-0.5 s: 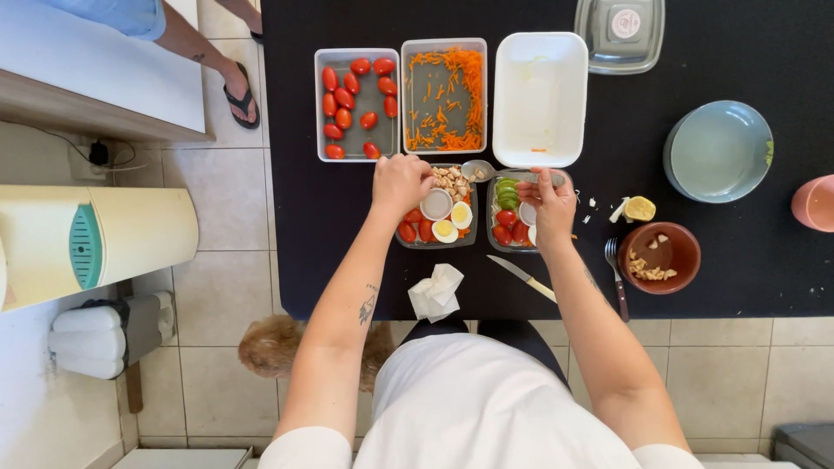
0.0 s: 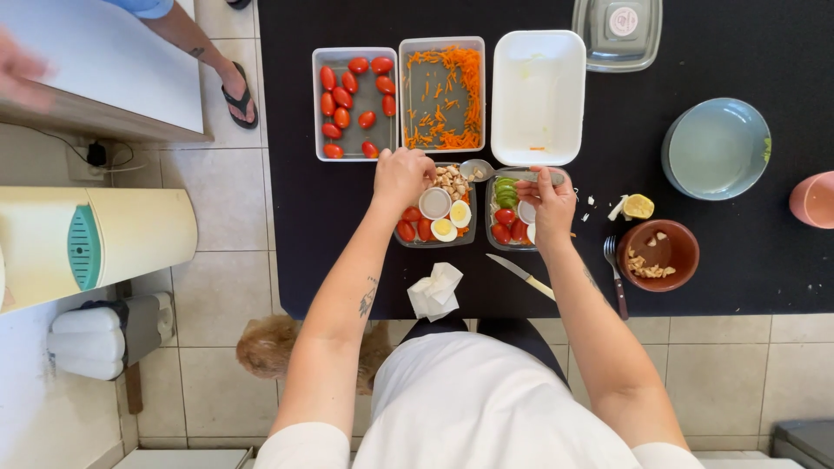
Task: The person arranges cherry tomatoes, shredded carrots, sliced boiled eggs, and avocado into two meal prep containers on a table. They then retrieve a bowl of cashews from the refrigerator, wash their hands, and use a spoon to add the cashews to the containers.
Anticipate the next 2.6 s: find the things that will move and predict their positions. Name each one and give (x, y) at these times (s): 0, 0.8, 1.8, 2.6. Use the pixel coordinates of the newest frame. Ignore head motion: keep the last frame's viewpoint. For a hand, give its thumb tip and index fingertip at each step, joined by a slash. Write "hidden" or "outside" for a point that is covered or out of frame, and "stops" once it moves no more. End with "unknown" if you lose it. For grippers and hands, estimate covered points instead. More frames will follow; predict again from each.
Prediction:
metal spoon: (513, 175) (518, 173) (556, 200) (712, 269)
left hand: (432, 180)/(428, 179) (451, 180)/(451, 181) (468, 190)/(471, 183) (634, 300)/(632, 298)
right hand: (544, 168)/(534, 169) (545, 166)/(537, 167) (588, 196)/(583, 196) (744, 277)/(732, 272)

